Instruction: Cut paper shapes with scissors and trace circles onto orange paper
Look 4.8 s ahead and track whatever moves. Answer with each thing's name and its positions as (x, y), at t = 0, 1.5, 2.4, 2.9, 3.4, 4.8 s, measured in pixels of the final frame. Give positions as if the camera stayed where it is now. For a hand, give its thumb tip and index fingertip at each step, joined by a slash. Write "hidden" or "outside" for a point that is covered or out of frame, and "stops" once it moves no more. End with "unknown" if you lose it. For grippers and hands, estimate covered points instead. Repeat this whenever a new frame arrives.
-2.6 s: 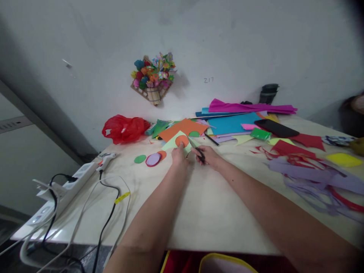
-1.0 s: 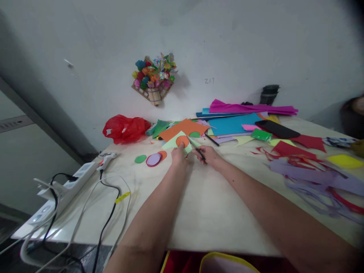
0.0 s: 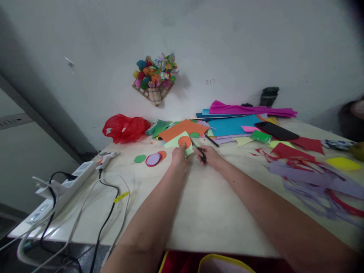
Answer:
right hand: (192, 151)/(197, 154) (195, 150)/(198, 153) (196, 150)/(198, 153) (197, 151)/(199, 153) (198, 152)/(200, 155) (202, 152)/(204, 156)

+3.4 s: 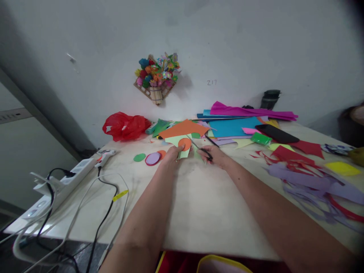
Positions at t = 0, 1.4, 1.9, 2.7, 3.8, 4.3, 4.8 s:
left hand: (185, 144)/(184, 143) (187, 146)/(187, 146) (187, 146)/(187, 148) stops
right hand: (198, 153)/(200, 155) (202, 152)/(204, 156) (199, 152)/(202, 155) (199, 152)/(202, 156) (202, 153)/(206, 157) (204, 153)/(203, 156) (206, 154)/(205, 157)

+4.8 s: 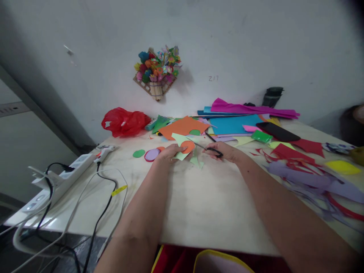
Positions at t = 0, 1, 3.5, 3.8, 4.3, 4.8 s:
black-handled scissors: (208, 149) (211, 151) hidden (214, 153) stops
light green paper with orange circle template: (185, 146) hidden (196, 148) (199, 137) stops
right hand: (206, 151)/(205, 154) (210, 152)/(206, 154) (198, 148)/(209, 148) unknown

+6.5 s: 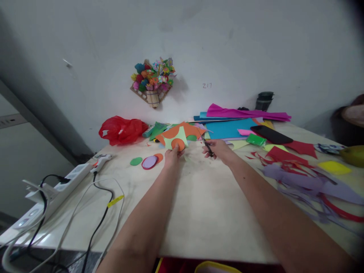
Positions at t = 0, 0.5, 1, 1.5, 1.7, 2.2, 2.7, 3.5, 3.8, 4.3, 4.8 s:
black-handled scissors: (208, 148) (201, 154) (200, 156) (198, 155) stops
right hand: (203, 147)/(202, 145) (199, 152)/(199, 159) (198, 152)/(199, 160) (195, 150)/(196, 158) (193, 150)/(195, 157) (192, 150)/(195, 156) stops

